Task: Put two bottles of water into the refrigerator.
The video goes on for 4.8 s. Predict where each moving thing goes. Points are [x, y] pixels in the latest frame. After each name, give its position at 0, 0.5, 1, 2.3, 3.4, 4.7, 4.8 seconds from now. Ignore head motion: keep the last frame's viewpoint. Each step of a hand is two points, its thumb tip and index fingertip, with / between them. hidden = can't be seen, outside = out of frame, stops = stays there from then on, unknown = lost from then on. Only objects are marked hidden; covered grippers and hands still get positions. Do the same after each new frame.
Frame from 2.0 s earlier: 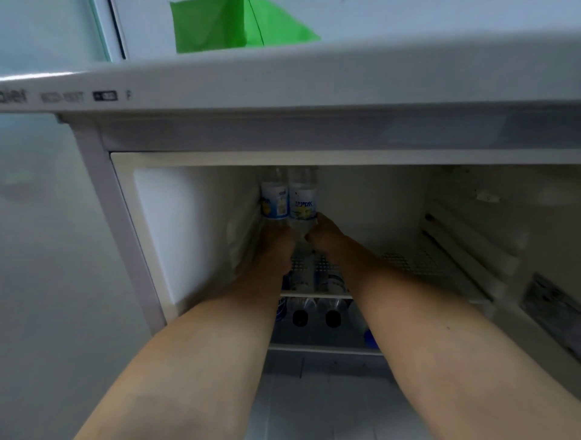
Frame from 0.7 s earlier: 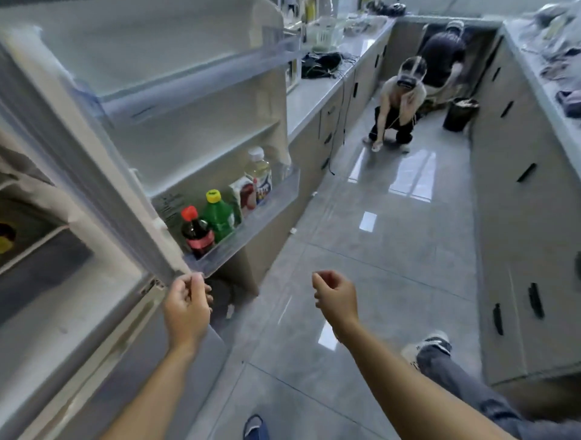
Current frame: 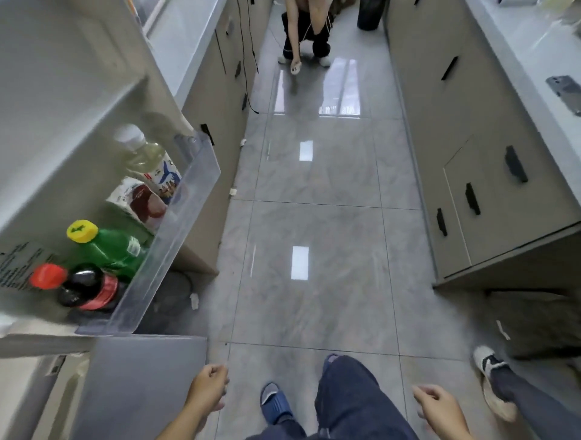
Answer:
clear water bottle with white cap: hidden hidden hidden [42, 73] [90, 72] [341, 132] [366, 142]
clear water bottle with white cap: hidden hidden hidden [56, 40] [88, 43] [295, 115] [313, 122]
left hand: [225, 365]/[227, 374] [268, 261]/[270, 268] [258, 237]/[260, 244] [143, 98]/[135, 106] [99, 78]/[76, 97] [335, 148]/[321, 161] [360, 162]/[343, 173]
right hand: [411, 393]/[414, 397] [426, 304]/[430, 308] [376, 179]/[378, 180] [144, 65]/[140, 67] [93, 64]/[73, 48] [274, 129]/[289, 141] [295, 137]/[307, 151]

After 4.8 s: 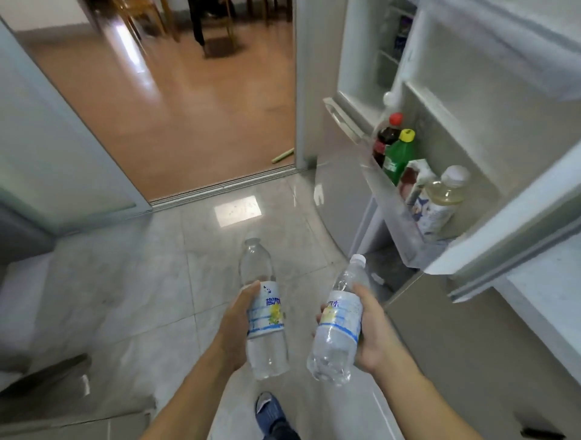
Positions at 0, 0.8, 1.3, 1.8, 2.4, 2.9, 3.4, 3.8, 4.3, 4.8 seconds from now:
clear water bottle with white cap: [263, 310] [199, 195] [222, 128] [247, 81] [310, 36] outside outside outside outside outside
clear water bottle with white cap: [340, 322] [251, 198] [270, 140] [279, 96] [332, 54] outside outside outside outside outside
left hand: [264, 286]/[279, 297] [210, 190]/[218, 204] [230, 131]/[235, 147] [260, 90]/[264, 100] [322, 51]/[327, 56] outside outside outside outside [462, 0]/outside
right hand: [344, 282]/[330, 303] [242, 197]/[254, 197] [265, 146]/[274, 147] [279, 105]/[294, 115] [333, 68]/[349, 71] outside outside outside outside outside

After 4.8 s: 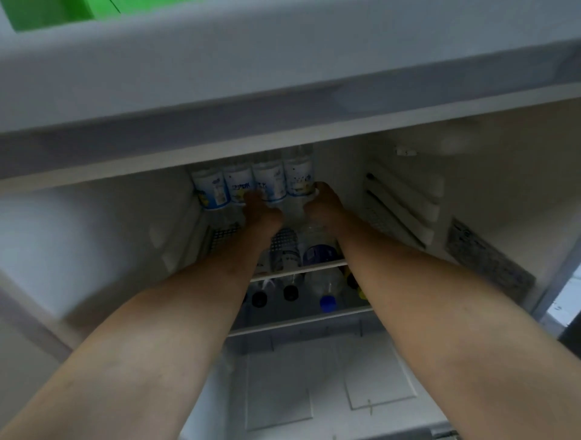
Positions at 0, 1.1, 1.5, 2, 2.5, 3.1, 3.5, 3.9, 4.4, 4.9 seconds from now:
clear water bottle with white cap: [270, 182] [294, 234] hidden hidden hidden hidden hidden hidden hidden hidden
clear water bottle with white cap: [299, 178] [336, 228] hidden hidden hidden hidden hidden hidden hidden hidden
left hand: [275, 212]/[260, 196] outside outside outside outside outside unknown
right hand: [303, 202]/[312, 186] outside unknown

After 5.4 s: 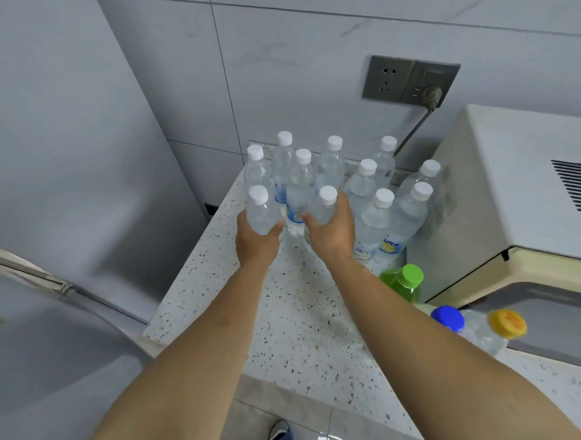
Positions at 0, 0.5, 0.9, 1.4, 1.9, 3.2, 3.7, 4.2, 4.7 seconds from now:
clear water bottle with white cap: [262, 216] [261, 296] [260, 304] [239, 411] outside outside outside outside outside
clear water bottle with white cap: [322, 216] [324, 285] [327, 283] [331, 364] outside outside outside outside outside
left hand: [282, 220]/[253, 208] [280, 310]/[251, 284] [286, 327]/[251, 295] outside/[237, 396] outside outside outside outside outside
right hand: [303, 211]/[327, 191] [307, 286]/[332, 256] [297, 306]/[330, 280] [311, 395]/[326, 357] outside outside outside outside outside

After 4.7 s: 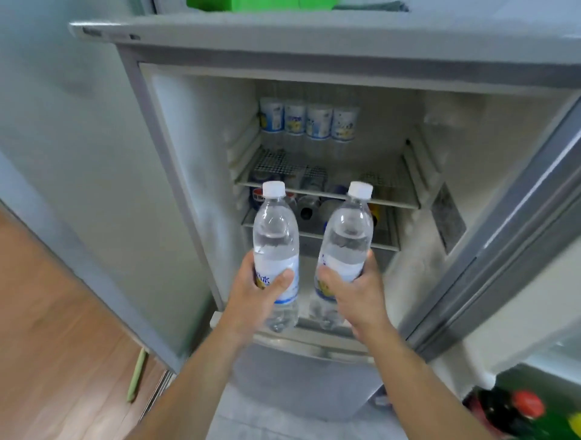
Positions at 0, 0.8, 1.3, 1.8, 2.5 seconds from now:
clear water bottle with white cap: [276, 258] [271, 134] [273, 126] [274, 125] [270, 131]
clear water bottle with white cap: [343, 255] [371, 138] [376, 130] [373, 129] [365, 138]
left hand: [293, 274]/[279, 251] [284, 136]/[266, 123] [288, 129]/[268, 117] [286, 131]/[259, 120] [281, 151]/[260, 141]
right hand: [318, 270]/[339, 251] [351, 131]/[375, 123] [356, 131]/[388, 121] [353, 139]/[384, 130] [365, 148]/[370, 143]

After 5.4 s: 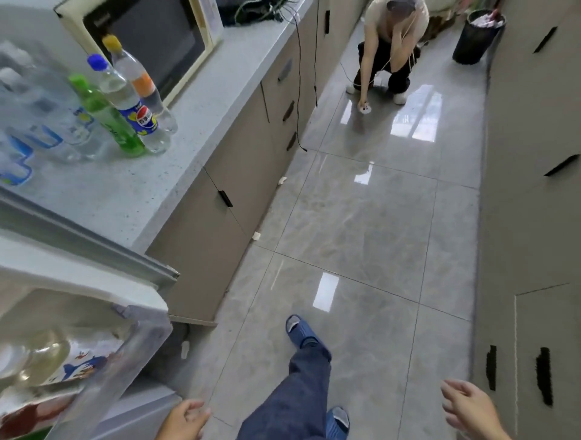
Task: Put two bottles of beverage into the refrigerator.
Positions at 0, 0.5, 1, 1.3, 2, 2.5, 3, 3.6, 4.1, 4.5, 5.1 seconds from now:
clear water bottle with white cap: hidden outside outside outside outside outside [13, 167] [46, 173] [63, 177] [67, 178] [194, 223]
clear water bottle with white cap: hidden [54, 110] [54, 110] [54, 110] [37, 101] [47, 120] [61, 129] [56, 127] stops
green drink bottle: [107, 118] [107, 118] [107, 118] [107, 118] [107, 118] [107, 118] [107, 118] [110, 129] [111, 160] [118, 162] [185, 193]

